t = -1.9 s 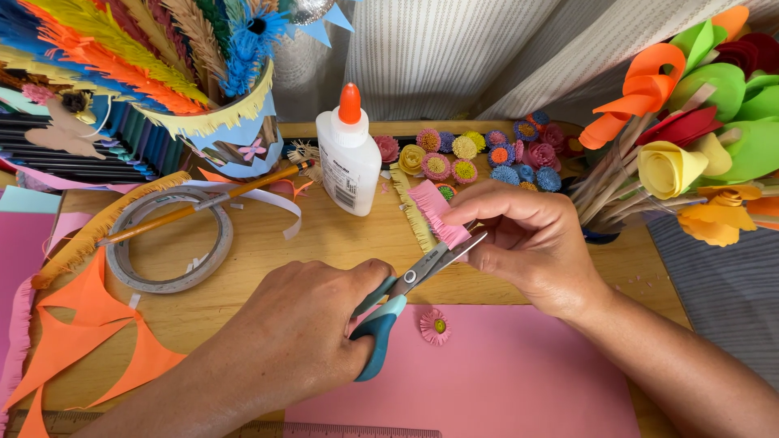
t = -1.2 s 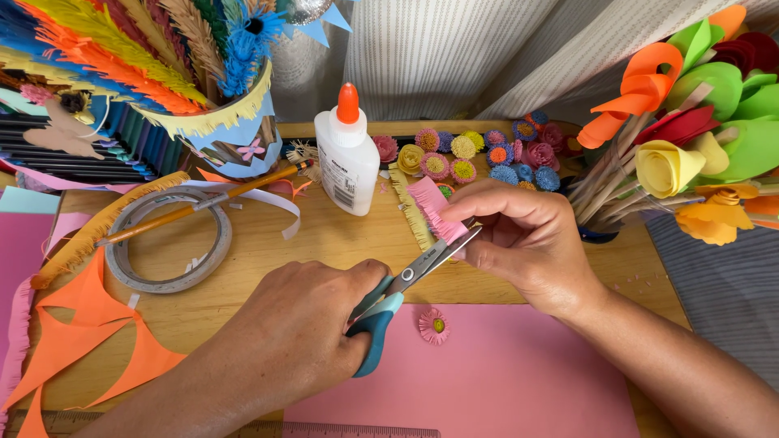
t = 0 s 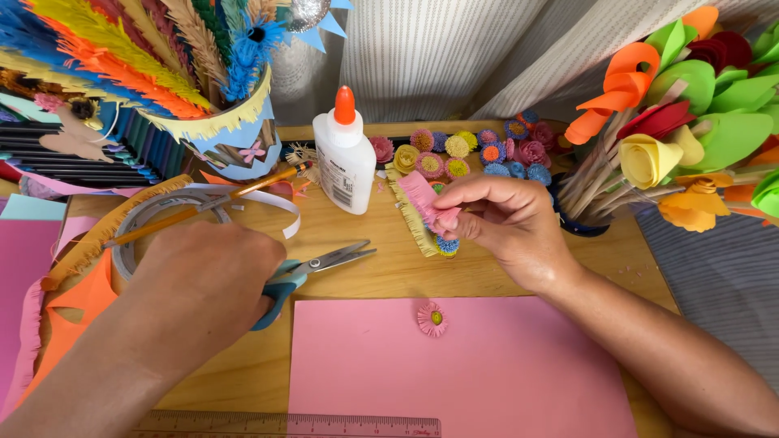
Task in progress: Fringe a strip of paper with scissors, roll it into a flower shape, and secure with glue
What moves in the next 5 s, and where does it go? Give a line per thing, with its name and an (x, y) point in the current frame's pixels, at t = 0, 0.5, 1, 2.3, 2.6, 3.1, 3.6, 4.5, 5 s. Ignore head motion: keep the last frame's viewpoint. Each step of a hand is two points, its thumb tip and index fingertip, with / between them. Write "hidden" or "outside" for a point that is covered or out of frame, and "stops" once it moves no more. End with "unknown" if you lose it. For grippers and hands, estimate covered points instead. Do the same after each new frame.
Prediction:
teal-handled scissors: (304, 269) (311, 268) (323, 258) (260, 270) stops
pink fringed paper strip: (427, 202) (384, 244) (353, 256) hidden hidden hidden hidden hidden (403, 262)
pink paper flower with yellow center: (432, 319) (432, 319) hidden (411, 268) (420, 268) (418, 263) (414, 271) (413, 268) (421, 262)
left hand: (250, 292)/(248, 291) (271, 303)/(271, 294) (313, 289)/(287, 288) (394, 268)/(404, 272) (403, 277)/(408, 267) (409, 276)/(413, 260) (404, 274)/(408, 261) (401, 278)/(403, 269) (405, 271)/(401, 255)
right hand: (450, 220)/(438, 206) (427, 261)/(408, 249) (428, 323)/(434, 322) (424, 279)/(415, 272) (412, 293)/(425, 261) (420, 283)/(426, 257) (423, 279)/(428, 271) (424, 292)/(427, 255) (424, 285)/(423, 242)

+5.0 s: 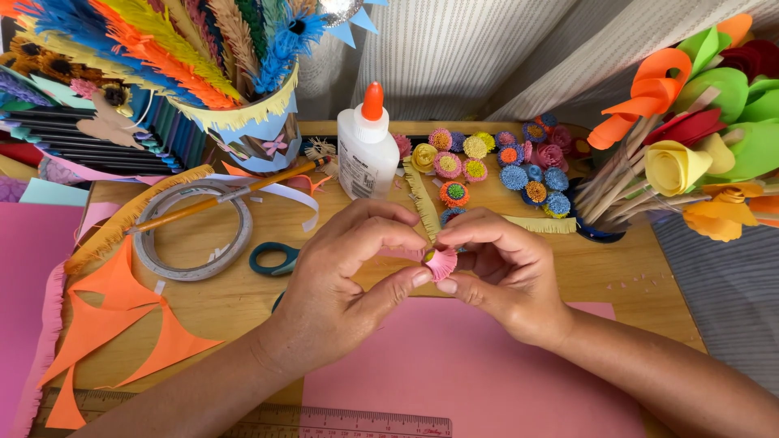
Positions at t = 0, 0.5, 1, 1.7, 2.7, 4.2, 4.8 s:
pink paper flower with yellow center: (439, 262) (447, 258) (471, 230) (467, 206) (465, 233) (453, 233) (451, 238)
white glue bottle with orange cap: (366, 151) (366, 151) (366, 144) (462, 117) (408, 91) (502, 165) (357, 116)
left hand: (427, 269)/(424, 253) (388, 254)/(409, 238) (383, 218)/(361, 200) (439, 157)/(420, 113) (468, 163)/(446, 142) (419, 196)/(455, 140) (369, 162)/(353, 152)
right hand: (441, 285)/(442, 241) (445, 264)/(449, 238) (461, 234)/(473, 214) (455, 219)/(465, 191) (453, 252)/(469, 218) (443, 248)/(458, 219) (445, 245)/(455, 223)

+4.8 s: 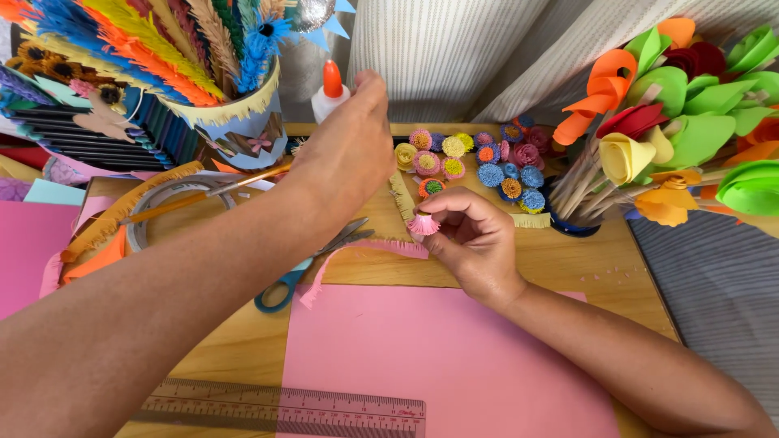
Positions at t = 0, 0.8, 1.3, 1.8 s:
pink fringed paper strip: (354, 243) (354, 243) (394, 241) (392, 245)
pink paper flower with yellow center: (422, 225) (428, 209) (432, 201) (429, 203)
white glue bottle with orange cap: (332, 112) (343, 134) stops
left hand: (345, 155)/(331, 146) (374, 226)/(371, 246) (390, 250)/(403, 242) (397, 246)/(402, 254)
right hand: (417, 232)/(426, 211) (419, 219)/(431, 197) (428, 211)/(436, 184) (423, 212)/(432, 189)

